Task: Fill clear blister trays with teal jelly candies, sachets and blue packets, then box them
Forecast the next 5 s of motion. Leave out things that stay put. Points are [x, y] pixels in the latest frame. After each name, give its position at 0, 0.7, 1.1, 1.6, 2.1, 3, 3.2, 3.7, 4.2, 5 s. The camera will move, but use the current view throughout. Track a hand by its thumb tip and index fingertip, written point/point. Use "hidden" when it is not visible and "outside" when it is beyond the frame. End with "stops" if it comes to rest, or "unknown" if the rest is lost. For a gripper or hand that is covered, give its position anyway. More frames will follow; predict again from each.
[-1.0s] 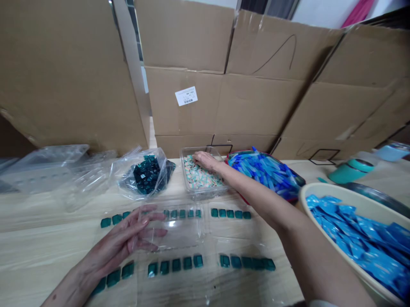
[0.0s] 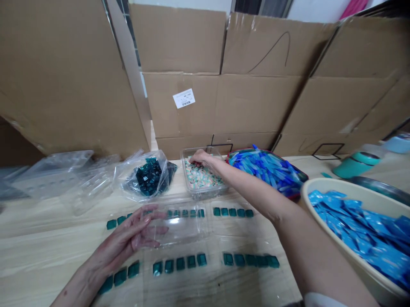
right hand: [190, 163]/[192, 162] [188, 166]/[188, 165] [190, 160]/[190, 161] [192, 165]/[192, 165] [192, 167]/[193, 165] [187, 167]/[188, 165] [191, 167]/[190, 165] [190, 170]/[189, 164] [189, 170]/[190, 166] [193, 172]/[189, 168]

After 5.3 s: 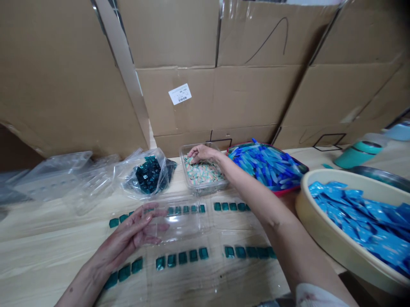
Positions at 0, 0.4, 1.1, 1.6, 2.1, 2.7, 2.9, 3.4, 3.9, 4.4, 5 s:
clear plastic blister tray: [176, 221] [175, 222] [175, 222] [174, 221] [169, 220] [161, 226] [164, 224] [169, 228] [161, 233] [160, 245] [166, 232]
small bunch of pastel candies: hidden hidden hidden hidden [191, 168] [193, 166] [188, 172] [188, 172] [148, 234] [150, 244] [150, 240]
left hand: [155, 218]/[158, 205] [153, 218]/[158, 206] [153, 217]/[157, 206] [152, 217]/[157, 206] [146, 215]/[157, 209] [143, 221]/[155, 212] [145, 221]/[156, 211] [148, 221]/[159, 211] [146, 219]/[159, 215] [146, 224]/[157, 218] [147, 223]/[160, 218]
right hand: [192, 164]/[189, 159] [194, 171]/[190, 167] [191, 170]/[187, 168] [191, 170]/[188, 168] [193, 169]/[191, 161] [190, 170]/[191, 164] [187, 177]/[187, 171] [189, 176]/[188, 170] [150, 237]/[153, 227] [155, 238]/[152, 243] [164, 205]/[168, 207]

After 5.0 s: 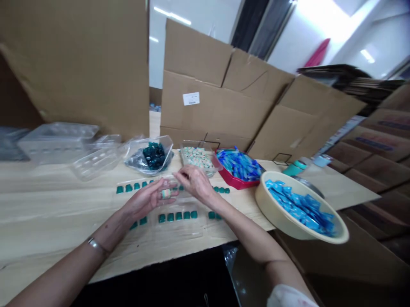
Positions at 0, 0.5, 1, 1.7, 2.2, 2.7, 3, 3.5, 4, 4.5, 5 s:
clear plastic blister tray: [177, 189] [181, 192] [180, 190] [181, 192] [182, 194] [182, 193] [183, 193] [182, 194] [182, 194] [179, 192] [173, 176]
small bunch of pastel candies: [166, 194] [167, 194] [168, 193] [164, 195] [168, 196] [167, 196] [169, 196] [168, 197] [168, 197] [167, 195] [155, 182]
slim blue candy tube: hidden hidden [229, 141] [183, 177] [184, 180] [184, 178] [185, 179] [183, 180] [182, 180] [180, 179] [171, 164]
shiny blue packet: hidden hidden hidden hidden hidden hidden [243, 170] [204, 176] [203, 175] [184, 192] [179, 178]
left hand: [165, 182]/[173, 181] [168, 182]/[173, 182] [168, 182]/[174, 182] [169, 183]/[175, 181] [172, 181]/[177, 181] [171, 184]/[176, 181] [170, 186]/[176, 181] [169, 184]/[176, 182] [169, 185]/[175, 183] [168, 183]/[175, 182] [151, 170]/[160, 169]
right hand: [178, 172]/[179, 175] [223, 149]/[223, 148] [223, 141]/[226, 139] [216, 173]/[208, 174] unknown

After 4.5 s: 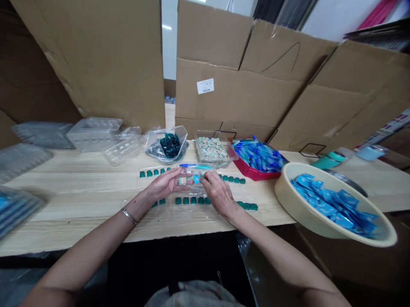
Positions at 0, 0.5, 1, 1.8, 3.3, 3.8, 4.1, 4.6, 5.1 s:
clear plastic blister tray: [193, 178] [187, 163] [76, 205] [96, 250] outside outside stops
small bunch of pastel candies: [182, 181] [171, 168] [40, 232] [84, 278] outside hidden hidden hidden hidden
slim blue candy tube: [194, 166] [185, 152] [69, 187] [69, 250] outside outside outside outside hidden
shiny blue packet: [198, 179] [193, 165] [91, 201] [108, 238] outside outside stops
clear tray with five teal jellies: [154, 203] [154, 203] [154, 203] [134, 193] outside outside outside outside hidden
clear plastic blister tray: [123, 151] [123, 151] [123, 151] [123, 151] [123, 151] [123, 151] [123, 151] [123, 151] [180, 167]
left hand: [182, 170]/[189, 169] [167, 157]/[175, 156] [31, 218]/[46, 204] [60, 279]/[71, 264] outside outside [108, 168]/[108, 165] [119, 175]/[126, 170] [168, 166]/[164, 158]
right hand: [204, 182]/[200, 184] [219, 178]/[214, 175] [150, 245]/[151, 233] [143, 209]/[144, 208] outside [7, 193]/[18, 177] [136, 199]/[141, 202] [177, 178]/[174, 171] [205, 168]/[203, 159]

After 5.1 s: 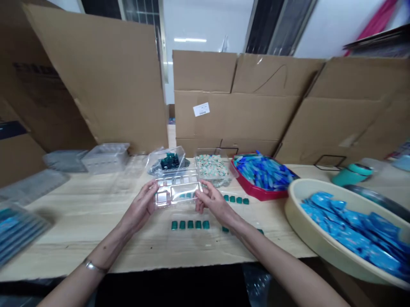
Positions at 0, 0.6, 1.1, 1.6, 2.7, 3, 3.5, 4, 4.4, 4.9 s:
clear plastic blister tray: [178, 188] [192, 199] stops
left hand: [160, 188]/[159, 180] [178, 185]/[180, 185] stops
right hand: [197, 190]/[197, 179] [216, 158]/[213, 157] [216, 156]/[215, 156] [216, 156]/[214, 155] [215, 165]/[215, 163] [214, 161]/[213, 159] unknown

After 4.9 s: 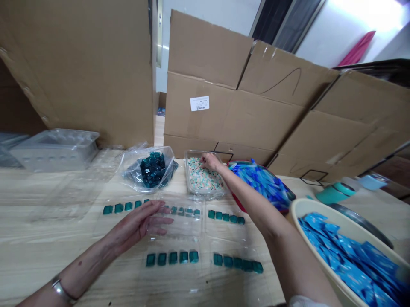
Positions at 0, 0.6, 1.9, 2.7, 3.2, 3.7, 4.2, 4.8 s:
small bunch of pastel candies: hidden hidden hidden [192, 174] [193, 174] [193, 174] [194, 173] [177, 204]
right hand: [202, 167]/[201, 163] [196, 167]/[197, 165] [195, 171]/[193, 168] [189, 179]/[190, 171] [190, 176]/[192, 172] unknown

